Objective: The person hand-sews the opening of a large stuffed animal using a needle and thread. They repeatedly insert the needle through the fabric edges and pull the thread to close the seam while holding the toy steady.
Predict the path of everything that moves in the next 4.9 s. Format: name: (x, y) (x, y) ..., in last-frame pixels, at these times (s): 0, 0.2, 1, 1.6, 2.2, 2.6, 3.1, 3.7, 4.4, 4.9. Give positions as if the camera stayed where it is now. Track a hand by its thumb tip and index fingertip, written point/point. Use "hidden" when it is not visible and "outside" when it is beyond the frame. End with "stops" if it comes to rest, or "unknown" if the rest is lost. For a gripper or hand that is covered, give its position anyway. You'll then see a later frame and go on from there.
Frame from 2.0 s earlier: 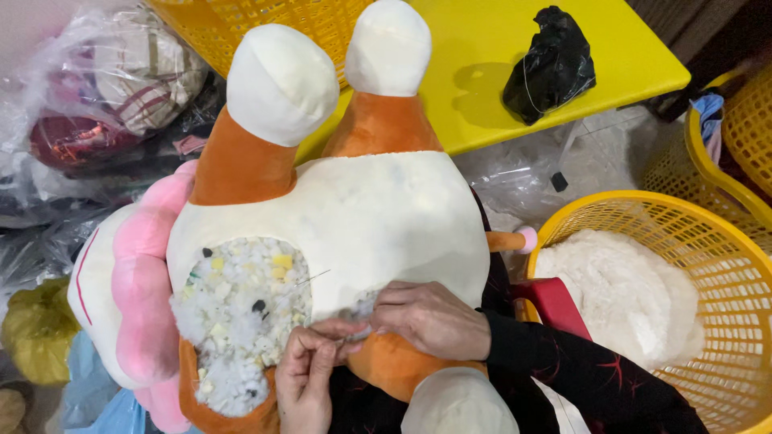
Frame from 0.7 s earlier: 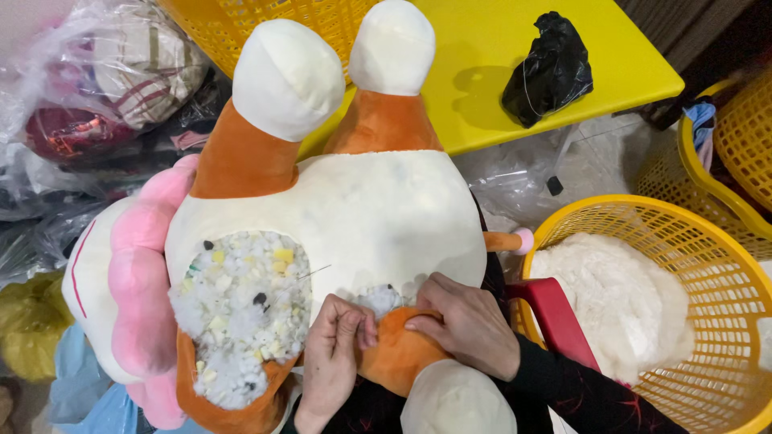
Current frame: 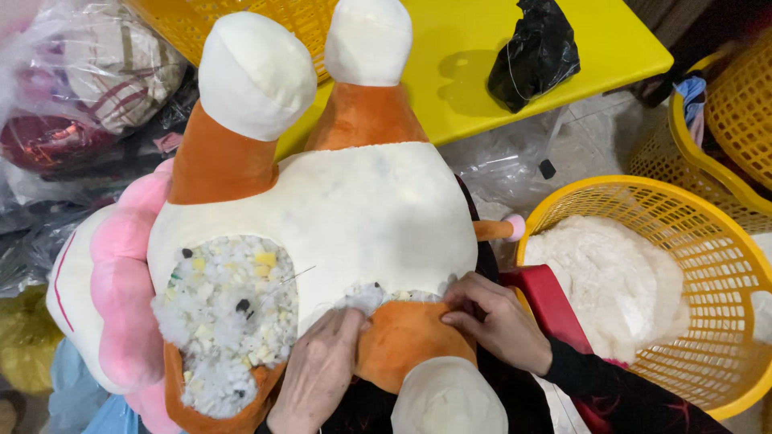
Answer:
left hand: (347, 337)/(356, 327) (353, 336)/(361, 326) (334, 337)/(329, 338) (353, 318)/(351, 333) (348, 315)/(346, 338) (332, 335)/(332, 356) (335, 340)/(337, 343) (372, 322)/(365, 314) (363, 332)/(362, 341) (331, 336)/(328, 339)
right hand: (447, 320)/(451, 305) (440, 319)/(445, 307) (447, 315)/(451, 302) (390, 289)/(378, 284) (404, 311)/(409, 304) (406, 306)/(412, 294) (377, 323)/(382, 319) (375, 322)/(380, 315) (447, 314)/(462, 317) (448, 316)/(466, 315)

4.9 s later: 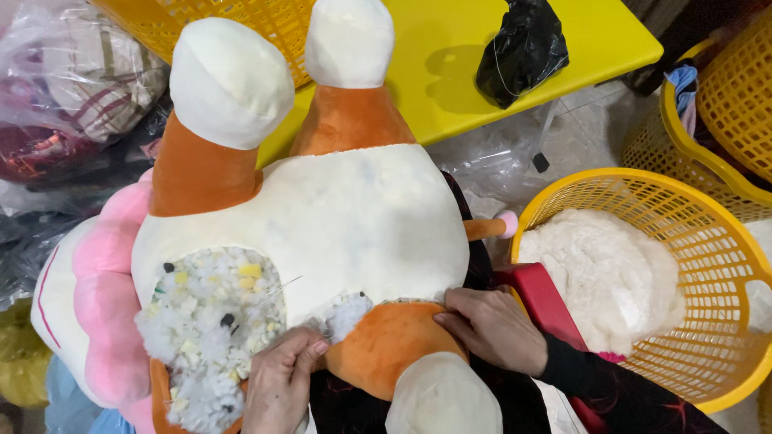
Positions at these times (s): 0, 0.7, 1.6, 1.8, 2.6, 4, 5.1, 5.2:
sewing needle with white thread: hidden hidden hidden hidden (372, 296) (344, 296) hidden hidden
left hand: (320, 343)/(317, 346) (351, 302)/(361, 307) (357, 305)/(359, 306) (351, 299)/(353, 301) (334, 302)/(346, 306) (317, 316)/(318, 314) (361, 289)/(370, 282) (362, 289)/(371, 283)
right hand: (438, 318)/(456, 317) (376, 317)/(374, 293) (407, 231)/(395, 200) (408, 244)/(399, 200) (381, 318)/(373, 291) (357, 306)/(361, 303) (391, 319)/(395, 292) (388, 315)/(395, 296)

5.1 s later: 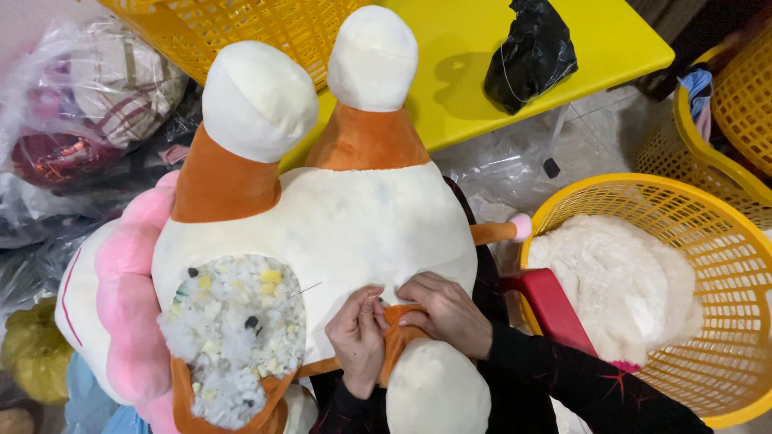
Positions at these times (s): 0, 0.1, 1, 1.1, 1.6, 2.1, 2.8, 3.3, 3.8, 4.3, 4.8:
left hand: (372, 296)/(381, 289) (372, 295)/(382, 290) (349, 314)/(359, 311) (348, 316)/(359, 313) (341, 310)/(353, 310) (342, 314)/(354, 314) (336, 303)/(349, 303) (338, 312)/(351, 310) (313, 323)/(330, 318) (303, 323)/(317, 320) (307, 325)/(319, 321)
right hand: (401, 325)/(406, 299) (398, 322)/(405, 303) (442, 326)/(442, 286) (454, 329)/(454, 289) (453, 334)/(456, 299) (464, 324)/(465, 312) (395, 327)/(393, 307) (385, 326)/(389, 316) (460, 313)/(460, 288) (483, 331)/(467, 306) (476, 321)/(473, 307)

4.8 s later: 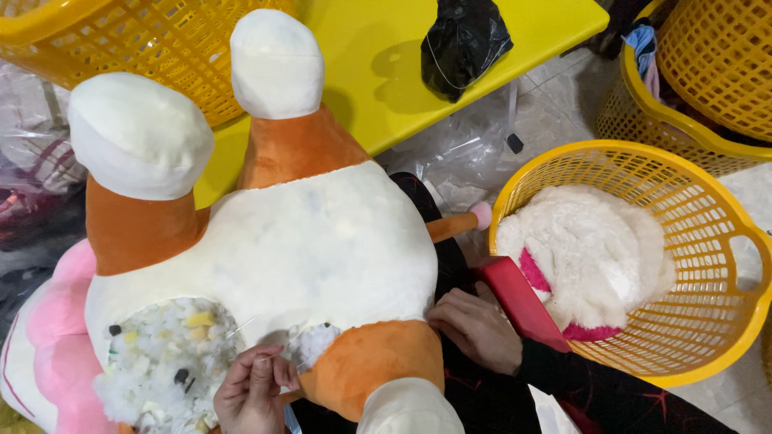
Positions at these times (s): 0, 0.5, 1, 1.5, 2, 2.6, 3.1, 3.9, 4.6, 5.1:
sewing needle with white thread: hidden hidden hidden (317, 382) (286, 405) outside (193, 426) (198, 357) (208, 411) (232, 420)
left hand: (261, 356)/(276, 349) (260, 346)/(275, 340) (273, 348)/(291, 344) (350, 402)/(366, 398) (341, 416)/(354, 402) outside/(226, 419) outside/(160, 422) outside/(175, 420) outside/(248, 409) outside
right hand: (436, 325)/(430, 311) (353, 351)/(354, 322) (331, 358)/(334, 345) (306, 376)/(299, 387) (266, 382)/(250, 382) (133, 410)/(103, 394) outside/(188, 412) (207, 360)/(197, 351) (180, 402)/(195, 433) (221, 354)/(220, 378)

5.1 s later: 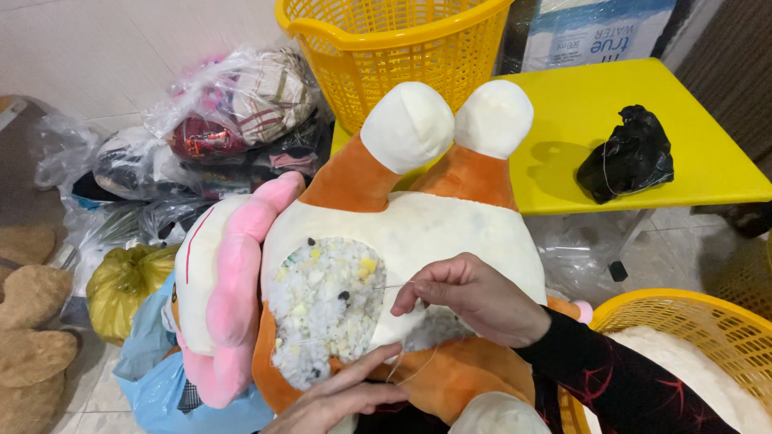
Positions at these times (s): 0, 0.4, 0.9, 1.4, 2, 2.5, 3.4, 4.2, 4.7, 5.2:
sewing needle with white thread: (404, 338) (396, 279) (409, 271) (456, 257) (574, 216) (596, 356) (656, 252) (601, 267) (628, 275) (565, 304)
left hand: (367, 424)/(396, 398) (350, 360)/(348, 330) (350, 315)/(349, 310) (316, 269)/(300, 228) (337, 277)/(346, 299) (485, 139)/(476, 157) (624, 324)/(601, 313) (512, 308)/(499, 305) (518, 283)/(522, 255) (518, 291)/(516, 276)
right hand: (417, 287)/(403, 305) (411, 283)/(395, 309) (433, 259)/(427, 277) (479, 248)/(474, 270) (623, 209)/(608, 222) (665, 349)/(643, 340) (698, 233)/(680, 239) (640, 257)/(625, 267) (661, 273)/(651, 280) (573, 306)/(571, 317)

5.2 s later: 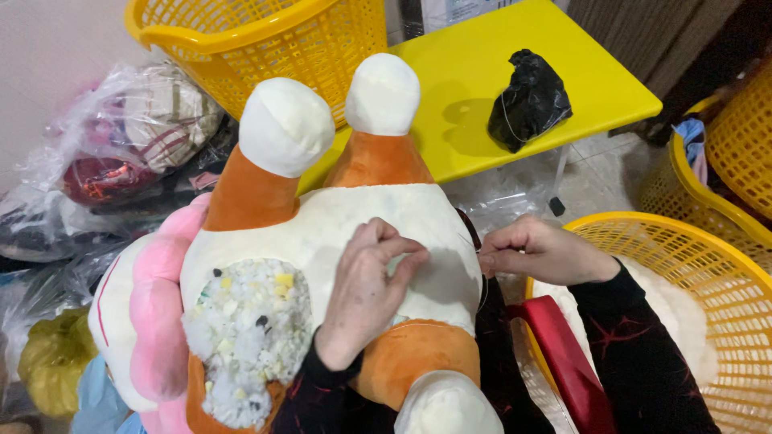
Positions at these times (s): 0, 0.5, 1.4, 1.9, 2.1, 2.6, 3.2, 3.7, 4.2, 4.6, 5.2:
sewing needle with white thread: (481, 265) (486, 272) (532, 316) (604, 285) (563, 296) (504, 298) (414, 324) (415, 322) (392, 317) (390, 310) (389, 311)
left hand: (426, 268)/(423, 254) (454, 266)/(449, 241) (370, 341)/(386, 311) (363, 353)/(371, 322) (354, 343)/(361, 321) (389, 332)/(390, 325) (373, 346)/(379, 352) (370, 363)/(376, 364) (370, 377)/(380, 378) stops
right hand: (488, 265)/(490, 275) (494, 273)/(500, 286) (749, 179)/(731, 177) (666, 191)/(642, 196) (578, 224)/(564, 211) (511, 251)/(495, 244) (427, 337)/(419, 307) (441, 317)/(416, 308) (417, 315)/(402, 305) (420, 314)/(401, 305) (413, 317)/(400, 306)

